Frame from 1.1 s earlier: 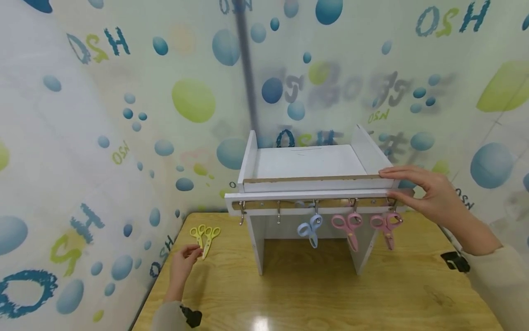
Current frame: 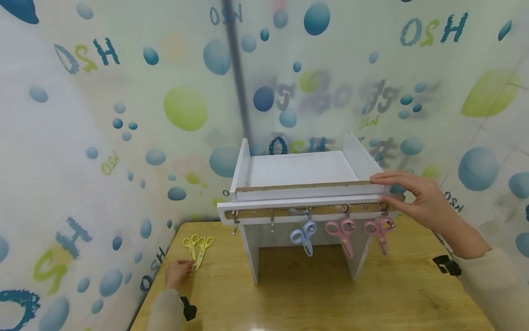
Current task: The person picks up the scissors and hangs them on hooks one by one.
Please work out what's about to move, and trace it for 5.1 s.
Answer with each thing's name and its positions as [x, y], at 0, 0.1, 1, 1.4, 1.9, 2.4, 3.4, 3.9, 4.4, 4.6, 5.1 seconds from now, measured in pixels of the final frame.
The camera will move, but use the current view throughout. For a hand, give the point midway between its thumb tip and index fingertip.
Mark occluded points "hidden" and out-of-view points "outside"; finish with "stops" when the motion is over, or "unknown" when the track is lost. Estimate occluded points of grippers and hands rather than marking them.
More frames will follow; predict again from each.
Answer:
yellow scissors: [192, 246] [192, 246] [194, 245] [181, 249] [170, 225] [175, 212] [202, 209] [238, 224] [263, 244] [265, 246] [266, 239]
left hand: [186, 264] [187, 264] [190, 268] [185, 267] [179, 245] [183, 236] [206, 244] [236, 262] [256, 281] [259, 284] [264, 277]

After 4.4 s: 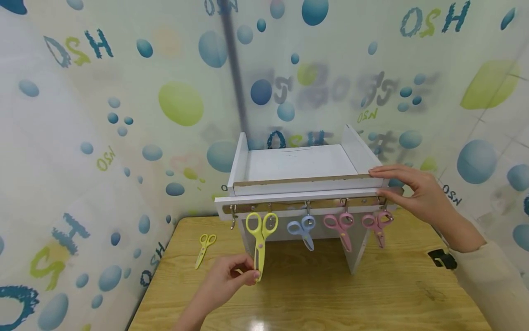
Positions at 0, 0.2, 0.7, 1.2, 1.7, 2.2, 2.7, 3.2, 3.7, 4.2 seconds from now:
yellow scissors: [260, 238] [263, 240] [264, 234] [269, 229] stops
yellow scissors: [204, 248] [204, 248] [204, 248] [204, 248] [204, 248] [206, 244] [202, 248] [194, 227] [201, 217] [225, 225]
left hand: [255, 274] [257, 278] [263, 271] [229, 247] [194, 247] [197, 263] [199, 262] [194, 242] [202, 238] [224, 253]

